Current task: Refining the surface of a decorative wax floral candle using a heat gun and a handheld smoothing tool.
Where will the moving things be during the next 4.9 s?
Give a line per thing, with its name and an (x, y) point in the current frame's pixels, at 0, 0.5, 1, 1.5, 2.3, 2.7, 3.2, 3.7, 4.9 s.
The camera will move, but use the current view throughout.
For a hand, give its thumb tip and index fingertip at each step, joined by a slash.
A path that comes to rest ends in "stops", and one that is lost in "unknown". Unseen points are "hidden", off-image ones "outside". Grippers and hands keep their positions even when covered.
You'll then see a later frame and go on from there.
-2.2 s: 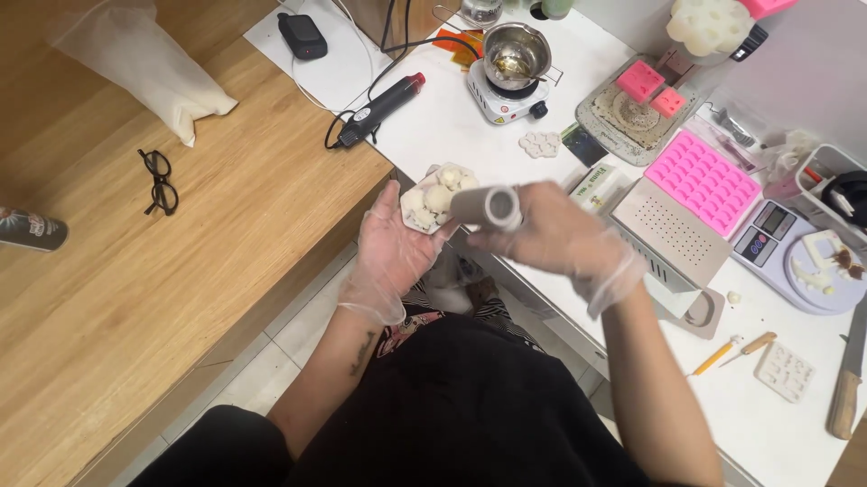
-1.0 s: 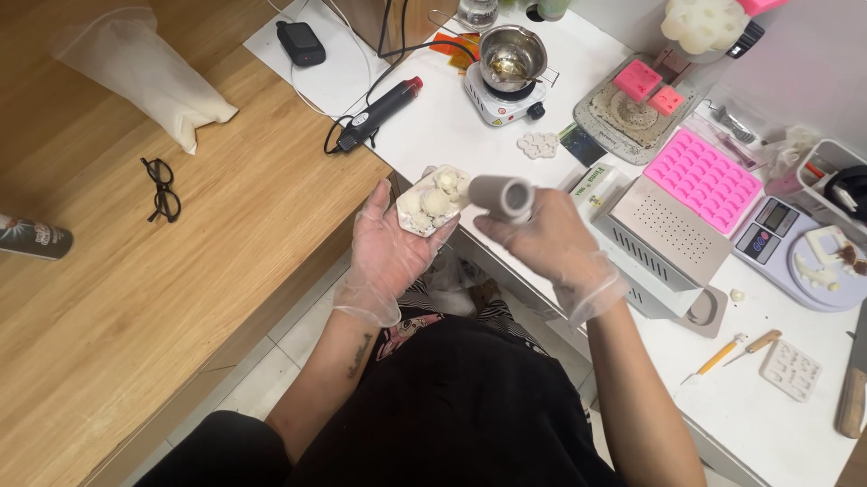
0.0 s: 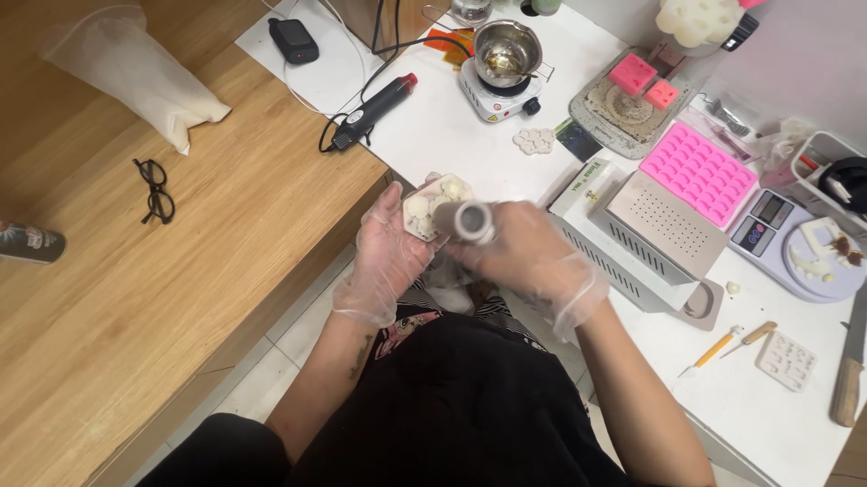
grey cylindrical handheld blower tool: (463, 222) (446, 234) (450, 236) (452, 233) (474, 240) (471, 211) (476, 241) (492, 199) (460, 260)
right hand: (446, 254)/(461, 229) (434, 268)/(449, 250) (432, 268)/(451, 250) (441, 264)/(454, 244) (455, 269)/(469, 243) (451, 240)/(469, 216) (459, 271)/(473, 245) (472, 232)/(491, 204) (443, 285)/(459, 262)

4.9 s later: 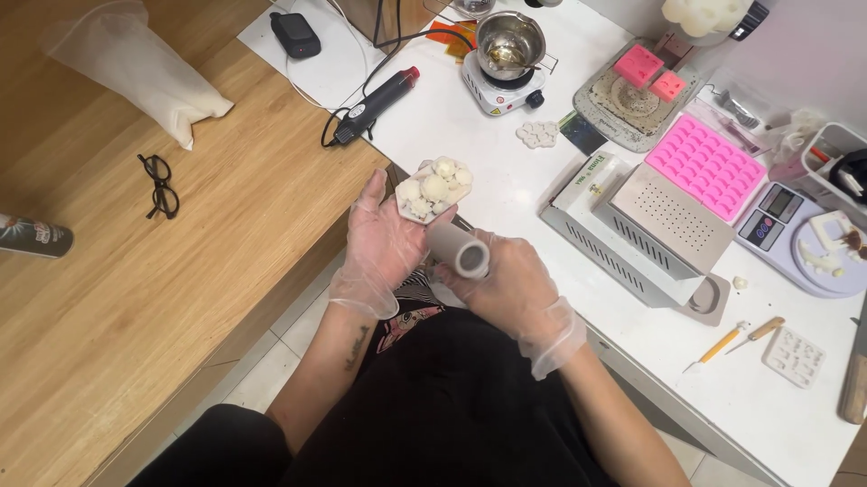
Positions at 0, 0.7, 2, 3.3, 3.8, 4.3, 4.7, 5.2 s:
white floral wax candle: (433, 189) (431, 191) (437, 194) (437, 208) (436, 203) (441, 203) (434, 199) (439, 193)
grey cylindrical handheld blower tool: (459, 252) (440, 254) (480, 238) (471, 205) (479, 196) (495, 195) (472, 222) (467, 220)
left hand: (375, 169)/(429, 170) (382, 178)/(420, 168) (390, 171)/(430, 165) (411, 178)/(444, 174) (401, 171)/(440, 169) (402, 173)/(440, 171) (393, 170)/(430, 170) (396, 166)/(432, 167)
right hand: (443, 276)/(459, 253) (431, 268)/(447, 252) (444, 254)/(463, 235) (459, 238)/(475, 214) (462, 230)/(477, 204) (475, 228)/(490, 201) (454, 254)/(464, 225) (450, 251)/(464, 222)

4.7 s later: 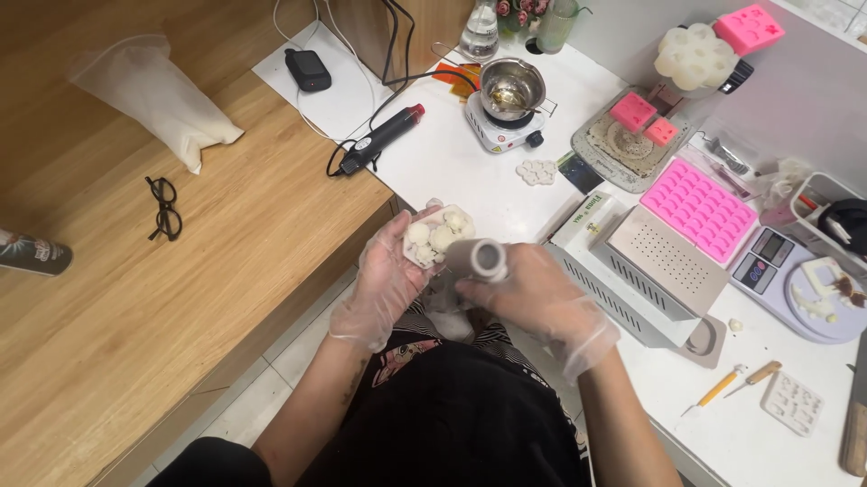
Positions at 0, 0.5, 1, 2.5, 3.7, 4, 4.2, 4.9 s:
grey cylindrical handheld blower tool: (477, 260) (472, 258) (464, 257) (495, 233) (488, 231) (479, 259) (505, 230) (465, 250)
left hand: (401, 207)/(436, 208) (404, 204)/(438, 205) (409, 207)/(440, 210) (397, 202)/(430, 206) (410, 205)/(438, 211) (395, 203)/(424, 208) (402, 203)/(434, 209) (416, 212)/(449, 220)
right hand: (459, 291)/(468, 263) (456, 288)/(468, 260) (448, 289)/(462, 263) (472, 264)/(490, 241) (464, 264)/(483, 241) (459, 288)/(475, 265) (473, 261)/(491, 239) (451, 282)/(467, 255)

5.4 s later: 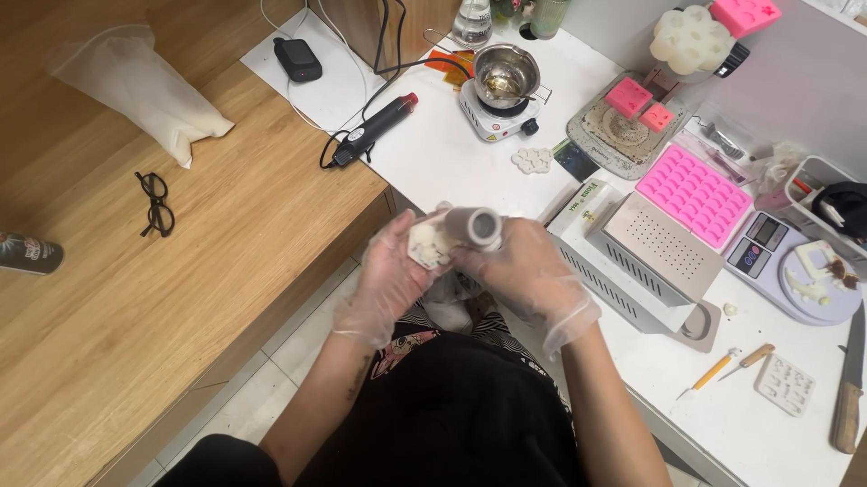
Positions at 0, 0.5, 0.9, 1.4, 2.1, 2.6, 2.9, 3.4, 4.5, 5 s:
white floral wax candle: (436, 239) (423, 229) (421, 226) (421, 223) (423, 222) (424, 222) (423, 222) (425, 224) (428, 224) (434, 227)
grey cylindrical handheld blower tool: (474, 229) (481, 233) (480, 248) (482, 254) (476, 259) (471, 262) (469, 264) (475, 258) (464, 271) (451, 269)
left hand: (409, 199)/(441, 207) (382, 199)/(417, 201) (375, 197)/(413, 199) (372, 196)/(414, 196) (374, 200)/(416, 198) (374, 200)/(416, 200) (373, 200)/(415, 200) (375, 202)/(417, 201) (379, 200)/(420, 199) (391, 202)/(425, 203)
right hand: (457, 261)/(473, 234) (458, 263)/(477, 238) (455, 274)/(473, 247) (450, 280)/(466, 253) (443, 277)/(457, 267) (446, 281)/(460, 280) (439, 286)/(455, 277) (442, 281)/(455, 267) (430, 294)/(448, 269) (429, 292)/(447, 268)

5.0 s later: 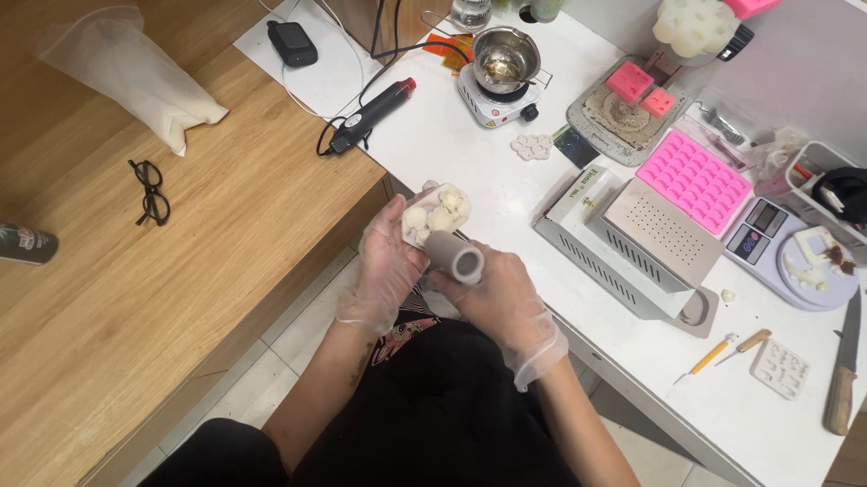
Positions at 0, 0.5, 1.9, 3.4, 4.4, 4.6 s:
white floral wax candle: (436, 215) (428, 215) (423, 225) (426, 235) (427, 231) (424, 227)
grey cylindrical handheld blower tool: (454, 257) (494, 212) (452, 222) (442, 208) (476, 192) (487, 197)
left hand: (393, 189)/(427, 190) (381, 197)/(423, 191) (370, 187)/(432, 179) (384, 194)/(432, 195) (378, 186)/(438, 186) (371, 184)/(433, 181)
right hand: (432, 280)/(450, 256) (471, 244)/(490, 220) (442, 253)/(458, 230) (435, 239)/(452, 220) (452, 227)/(469, 203) (465, 232)/(479, 208)

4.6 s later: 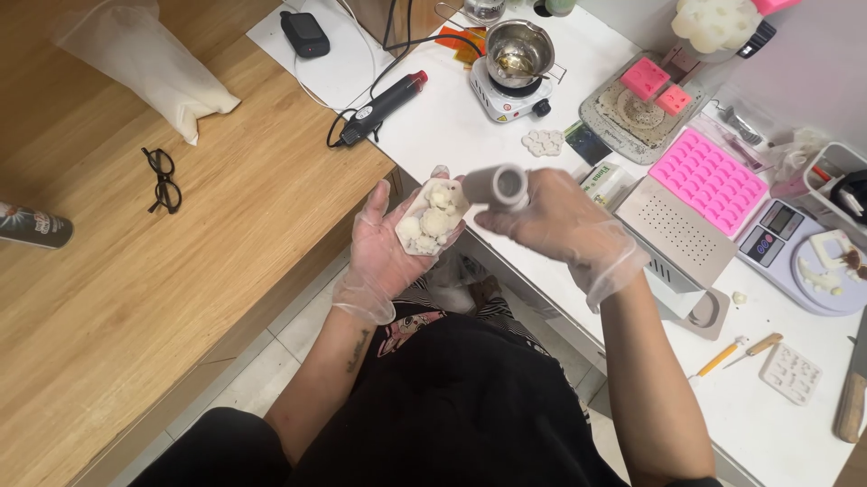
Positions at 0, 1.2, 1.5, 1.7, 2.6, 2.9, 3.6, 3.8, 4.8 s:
grey cylindrical handheld blower tool: (497, 188) (483, 238) (479, 243) (491, 225) (506, 203) (491, 198) (482, 201) (458, 235) (500, 206)
right hand: (474, 223)/(488, 200) (459, 268)/(467, 230) (456, 272)/(465, 232) (463, 259)/(475, 225) (477, 238)/(489, 210) (471, 229)/(484, 203) (463, 234)/(476, 211) (448, 264)/(460, 238) (481, 242)/(495, 218)

